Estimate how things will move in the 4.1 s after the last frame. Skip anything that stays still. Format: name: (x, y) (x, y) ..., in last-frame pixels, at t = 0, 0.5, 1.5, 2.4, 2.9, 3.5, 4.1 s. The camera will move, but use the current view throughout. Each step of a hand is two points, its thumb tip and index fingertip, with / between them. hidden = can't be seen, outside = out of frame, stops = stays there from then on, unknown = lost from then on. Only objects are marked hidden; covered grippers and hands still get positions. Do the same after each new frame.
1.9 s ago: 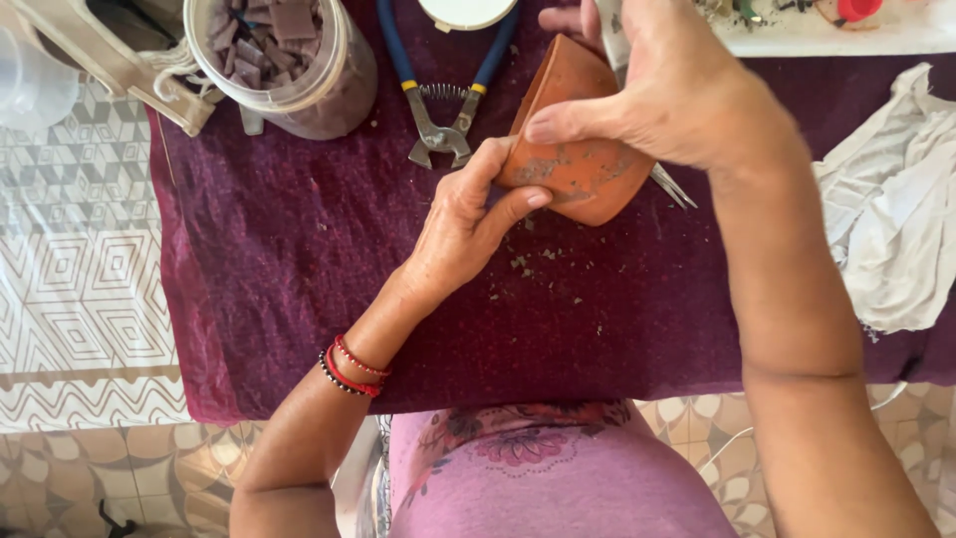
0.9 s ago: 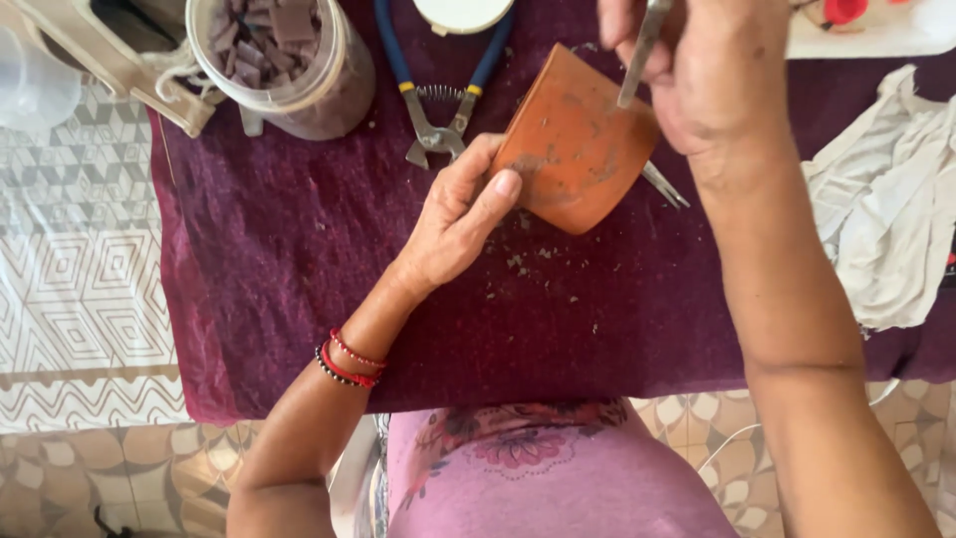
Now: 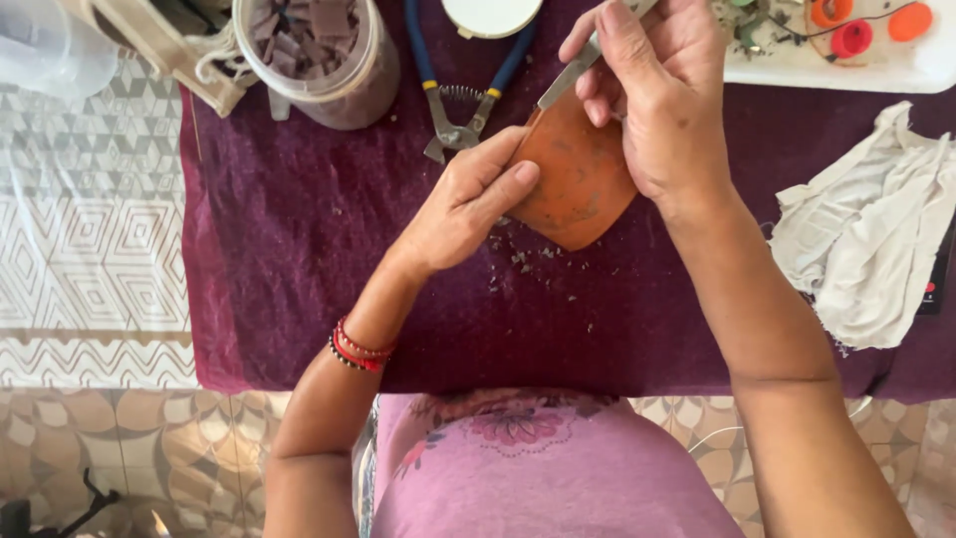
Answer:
flat metal scraping knife: (593, 48) (604, 60) (578, 67) (571, 80) stops
left hand: (533, 166)/(555, 161) (549, 157)/(526, 183) (548, 206)/(532, 198) (546, 207)/(533, 196) (546, 206)/(528, 200) stops
right hand: (600, 1)/(600, 10) (593, 26)/(603, 2) (558, 58)/(577, 45) (552, 61)/(564, 61) (553, 60)/(562, 61) (554, 58)/(561, 66) (558, 59)/(570, 56)

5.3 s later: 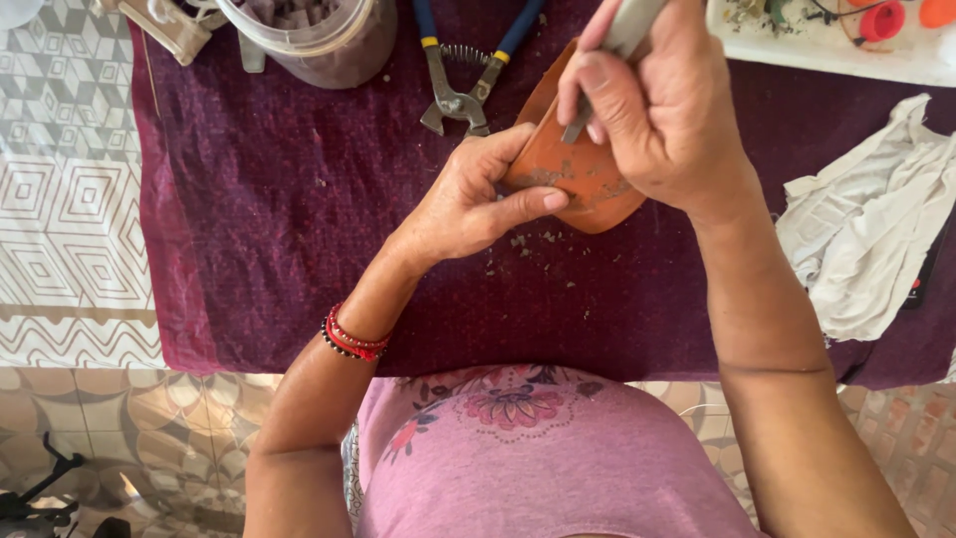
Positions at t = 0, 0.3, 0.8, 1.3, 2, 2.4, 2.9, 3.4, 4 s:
terracotta pot: (580, 148) (582, 146) (579, 147) (585, 137) (587, 135) (587, 135) (588, 137) (603, 129) (615, 124)
flat metal scraping knife: (614, 52) (623, 51) (616, 51) (645, 47) (665, 52) (672, 54) (690, 119) (639, 273) (597, 310)
left hand: (564, 196)/(530, 190) (564, 195)/(526, 188) (564, 196)/(532, 187) (565, 195)/(532, 187) (567, 193)/(524, 189) (567, 194)/(545, 186) (568, 194)/(526, 188) (569, 190)/(564, 169) (571, 173)/(563, 168)
right hand: (586, 48)/(596, 44) (598, 36)/(610, 35) (585, 48)/(597, 42) (645, 13)/(637, 20) (561, 131)/(633, 50) (585, 139)/(653, 76) (676, 99)/(679, 105) (644, 237)/(631, 235) (578, 278)/(575, 259)

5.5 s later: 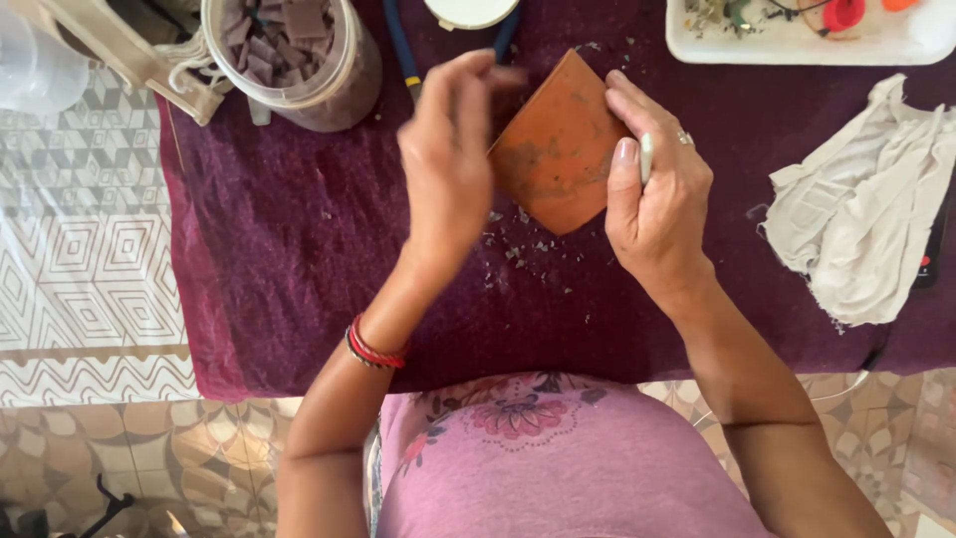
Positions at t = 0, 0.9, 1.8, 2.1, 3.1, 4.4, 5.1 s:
terracotta pot: (562, 143) (598, 124) (585, 133) (571, 141) stops
flat metal scraping knife: (645, 158) (699, 97) (767, 31) outside (612, 4) (628, 9) (633, 10)
left hand: (477, 85)/(504, 71) (579, 219)/(589, 98) (571, 215)/(499, 100) (588, 221)/(485, 128) (584, 225)/(493, 130) (589, 225)/(498, 125) (588, 227)/(497, 122)
right hand: (629, 137)/(612, 90) (676, 82)/(635, 57) outside outside outside outside outside

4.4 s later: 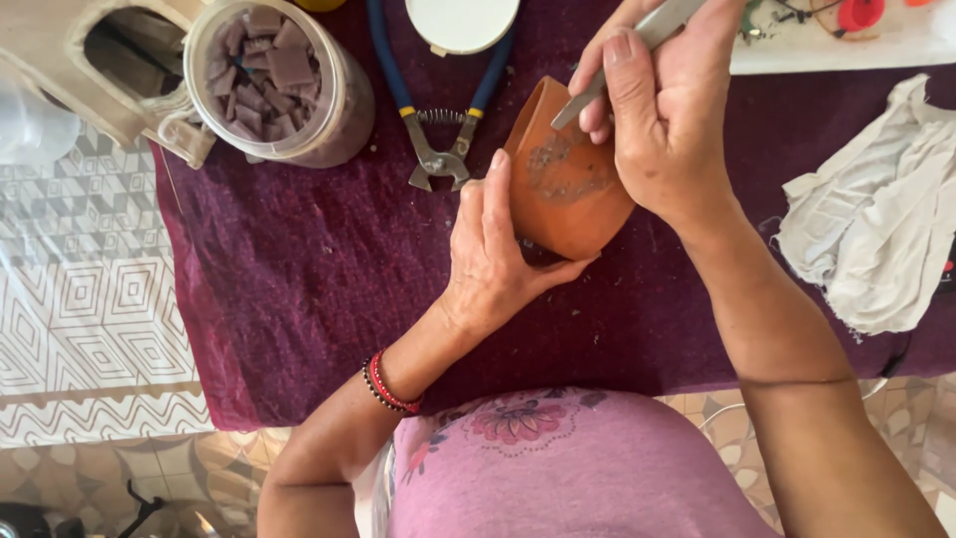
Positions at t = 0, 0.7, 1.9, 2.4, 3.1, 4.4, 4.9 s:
flat metal scraping knife: (627, 54) (633, 53) (620, 59) (614, 64) (624, 57) (614, 68) (610, 83)
right hand: (617, 22)/outside (626, 18)/outside (604, 33)/(632, 9) (589, 42)/(619, 15) (599, 38)/outside (582, 61)/(621, 47) (576, 80)/(598, 59)

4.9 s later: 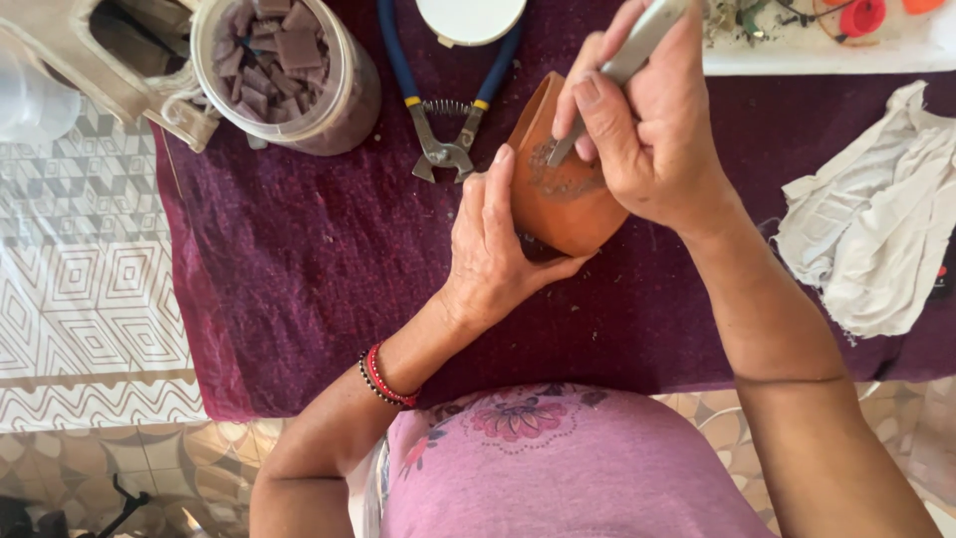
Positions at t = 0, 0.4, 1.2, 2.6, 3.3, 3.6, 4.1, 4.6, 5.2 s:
flat metal scraping knife: (617, 72) (621, 69) (620, 80) (621, 78) (625, 61) (645, 47) (646, 57) (632, 61) (637, 54)
right hand: (583, 68)/(606, 47) (585, 58)/(617, 42) (586, 70)/(612, 56) (587, 65)/(618, 49) (596, 44)/(631, 24) (637, 14)/(652, 7) (622, 33)/(637, 6) (608, 33)/(621, 18) (619, 22)/(631, 12)

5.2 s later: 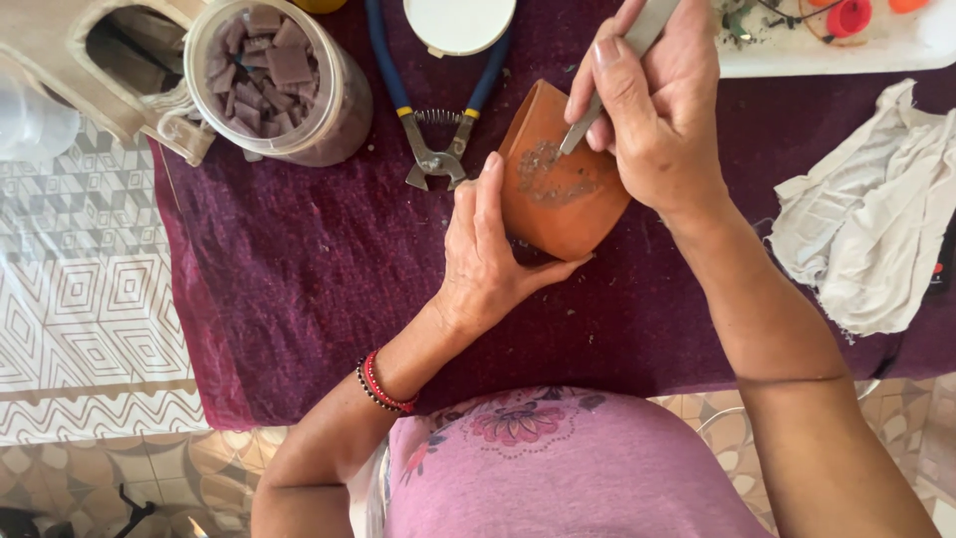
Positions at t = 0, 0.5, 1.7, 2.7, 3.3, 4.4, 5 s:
right hand: (600, 32)/(612, 23) (616, 24)/(629, 22) (610, 24)/(626, 23) (582, 48)/(595, 35) (575, 58)/(591, 48) (574, 63)/(588, 43) (582, 53)/(600, 43)

